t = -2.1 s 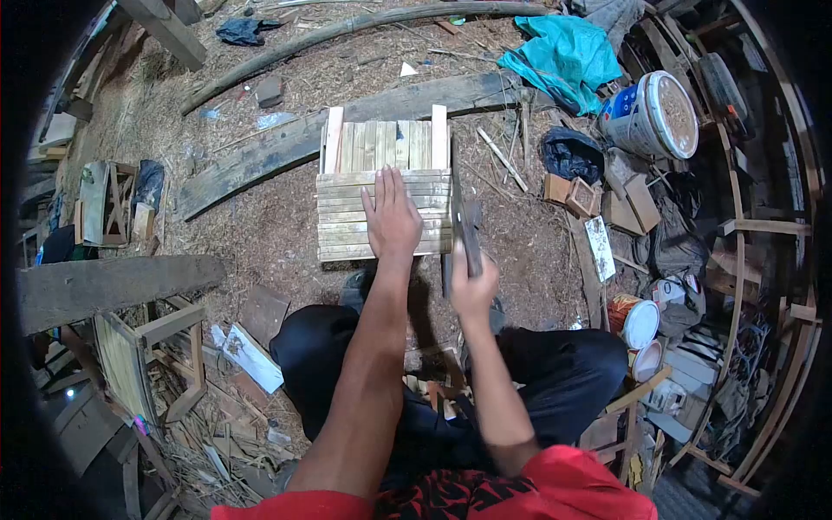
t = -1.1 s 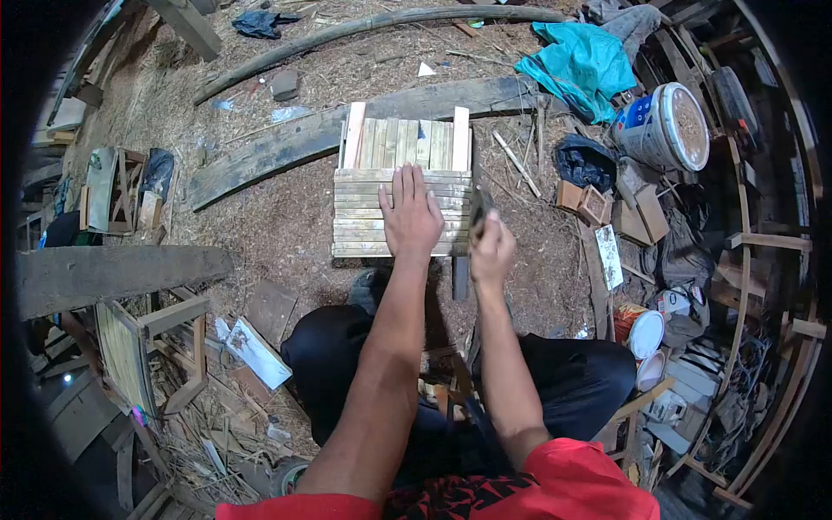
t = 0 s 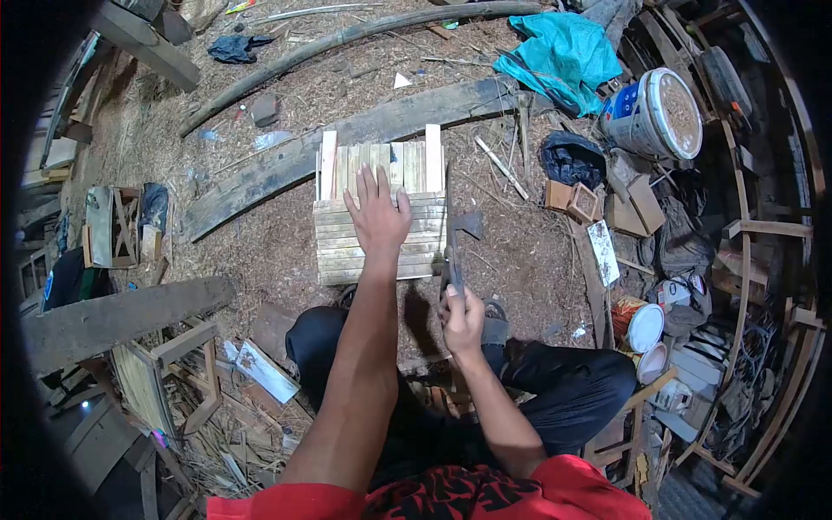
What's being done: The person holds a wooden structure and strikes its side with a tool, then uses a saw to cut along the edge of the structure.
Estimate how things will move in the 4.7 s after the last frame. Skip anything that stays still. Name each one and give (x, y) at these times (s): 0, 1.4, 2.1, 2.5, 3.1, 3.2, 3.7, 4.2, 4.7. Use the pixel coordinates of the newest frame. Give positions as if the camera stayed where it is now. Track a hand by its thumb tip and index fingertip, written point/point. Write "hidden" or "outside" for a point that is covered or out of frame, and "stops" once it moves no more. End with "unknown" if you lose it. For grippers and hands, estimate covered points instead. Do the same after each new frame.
hand saw: (452, 244) (450, 225) (425, 238) (496, 238) (495, 117) (523, 77) hidden hidden hidden
left hand: (400, 191)/(378, 167) (400, 193)/(377, 170) (400, 187)/(378, 163) (398, 191)/(375, 167) (400, 196)/(375, 171) (391, 197)/(374, 183) unknown
right hand: (450, 290)/(444, 304) (448, 257)/(446, 275) (425, 291)/(424, 310) (481, 302)/(478, 311) (491, 172)/(499, 189) (537, 185)/(550, 203) unknown

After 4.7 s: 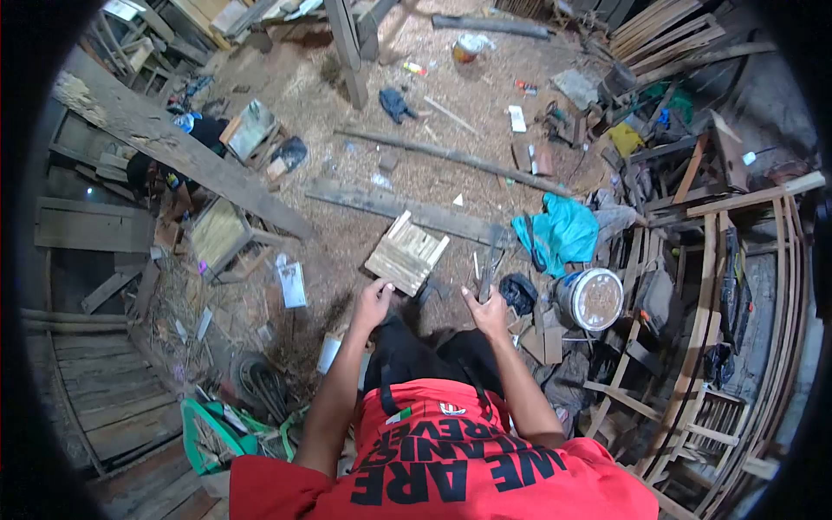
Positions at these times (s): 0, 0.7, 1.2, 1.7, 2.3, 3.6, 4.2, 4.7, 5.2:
slatted wooden structure: (407, 253) (407, 253) (409, 260) (433, 263) (454, 253) stops
hand saw: (490, 266) (474, 267) (449, 251) (473, 254) (488, 239) (476, 280) (476, 281) (471, 286) (469, 289)
left hand: (389, 285)/(391, 281) (397, 270)/(387, 265) (402, 239)/(382, 235) (416, 243)/(403, 248) (441, 238)/(434, 230) (468, 262)/(468, 256) (471, 259)/(468, 256) (472, 253)/(468, 251) (472, 251)/(468, 249)
right hand: (465, 290)/(477, 288) (451, 278)/(464, 279) (432, 252)/(441, 259) (456, 257)/(463, 262) (472, 243)/(480, 248) (463, 297)/(465, 304) (469, 292)/(466, 292) (466, 300)/(462, 304) (462, 305)/(461, 307)

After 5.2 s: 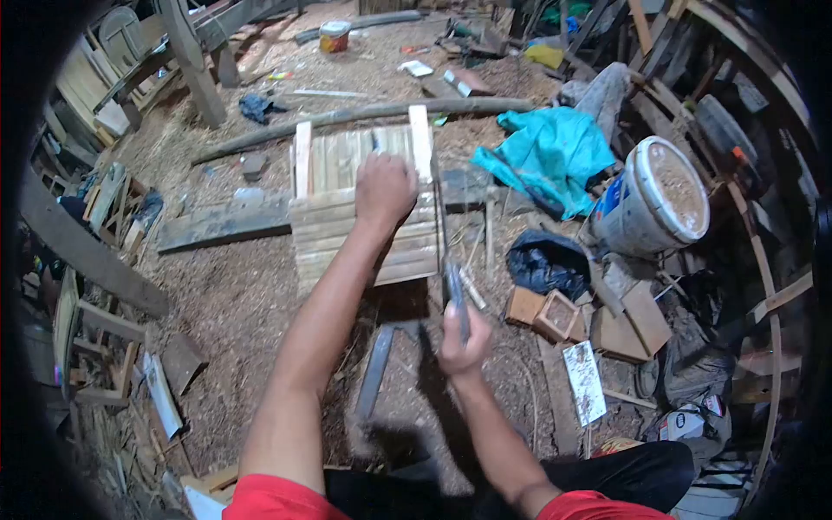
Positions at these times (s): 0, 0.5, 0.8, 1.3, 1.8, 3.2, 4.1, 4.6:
hand saw: (447, 253) (454, 262) (456, 274) (452, 247) (447, 233) (451, 239) (452, 241) (456, 276)
left hand: (409, 167)/(399, 173) (407, 162)/(399, 173) (409, 162)/(397, 172) (407, 162)/(398, 173) (409, 165)/(398, 174) (412, 143)/(383, 124) (409, 139)/(382, 126) (395, 142)/(382, 127)
right hand: (449, 309)/(450, 321) (457, 320)/(454, 333) (456, 322)/(453, 337) (458, 289)/(451, 308) (452, 271)/(445, 292) (458, 270)/(452, 298) (456, 280)/(452, 302) (459, 303)/(454, 325)

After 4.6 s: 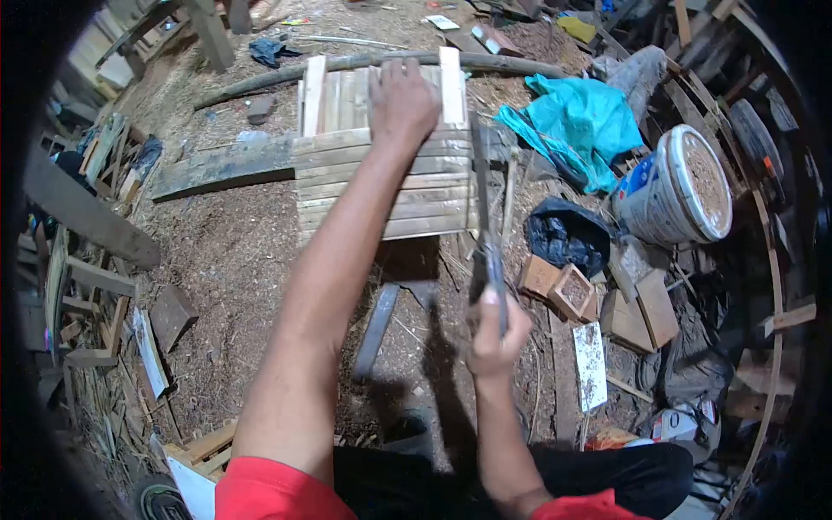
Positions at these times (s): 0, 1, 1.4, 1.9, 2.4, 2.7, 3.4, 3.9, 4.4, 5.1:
hand saw: (486, 234) (482, 181) (484, 188) (488, 225) (482, 157) (487, 211) (491, 227) (484, 161) (485, 179) (482, 147)
right hand: (488, 266)/(478, 291) (492, 217)/(482, 248) (498, 236)/(485, 272) (496, 279)/(482, 302) (493, 198)/(481, 227) (494, 258)/(479, 281) (493, 272)/(479, 293) (492, 192)/(483, 225) (492, 220)/(480, 249) (483, 183)/(484, 215)

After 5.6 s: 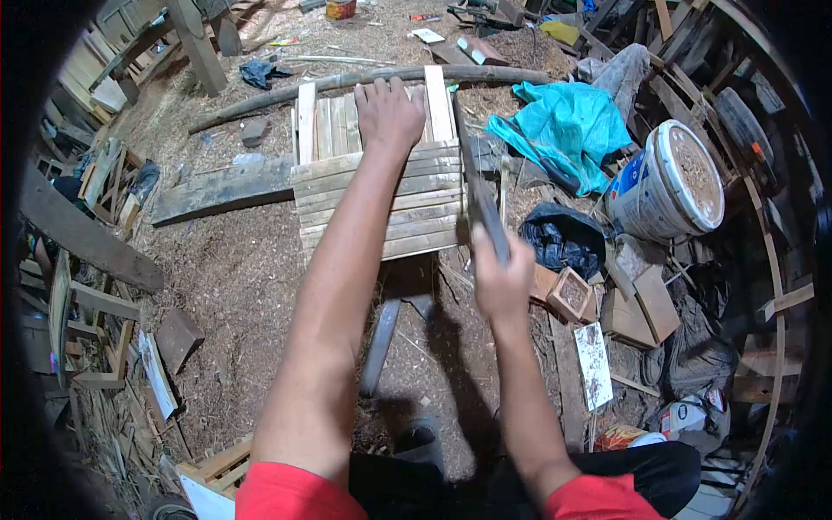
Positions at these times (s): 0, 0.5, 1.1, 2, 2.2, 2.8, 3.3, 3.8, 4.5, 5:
slatted wooden structure: (376, 169) (376, 168) (379, 170) (379, 171) (384, 167) (381, 169) (382, 168) (383, 172) (386, 169) (393, 169)
hand saw: (476, 188) (477, 189) (481, 190) (475, 178) (482, 211) (477, 167) (483, 222) (482, 181) (485, 253) (489, 245)
left hand: (422, 89)/(392, 86) (416, 85)/(386, 83) (418, 89)/(390, 85) (419, 89)/(396, 87) (426, 87)/(404, 88) (438, 156)/(421, 120) (439, 170)/(422, 137) (441, 168)/(424, 129) (441, 164)/(422, 128) unknown
right hand: (478, 228)/(476, 251) (477, 235)/(474, 254) (485, 229)/(484, 258) (478, 212)/(475, 239) (478, 255)/(474, 277) (475, 198)/(478, 221) (482, 260)/(481, 286) (479, 216)/(481, 243) (475, 312)/(481, 321) (486, 289)/(479, 304)

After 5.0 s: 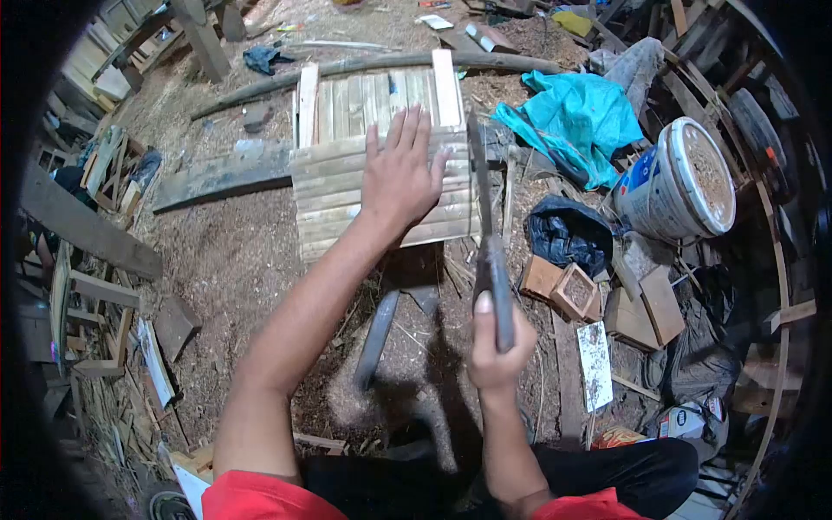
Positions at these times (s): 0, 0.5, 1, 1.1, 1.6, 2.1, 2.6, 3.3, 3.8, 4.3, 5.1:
slatted wooden structure: (391, 156) (398, 157) (392, 188) (391, 190) (385, 157) stops
hand saw: (489, 240) (505, 200) (504, 219) (518, 209) (491, 205) (488, 218) (485, 165) (483, 165) (490, 231) (487, 213) (489, 183)
right hand: (484, 288)/(476, 303) (503, 240)/(496, 268) (474, 249)/(483, 263) (488, 246)/(491, 262) (483, 253)/(480, 277) (483, 270)/(478, 285) (483, 207)/(477, 221) (476, 197)/(476, 217) (486, 284)/(478, 291) (482, 258)/(480, 278) (482, 223)/(480, 241)

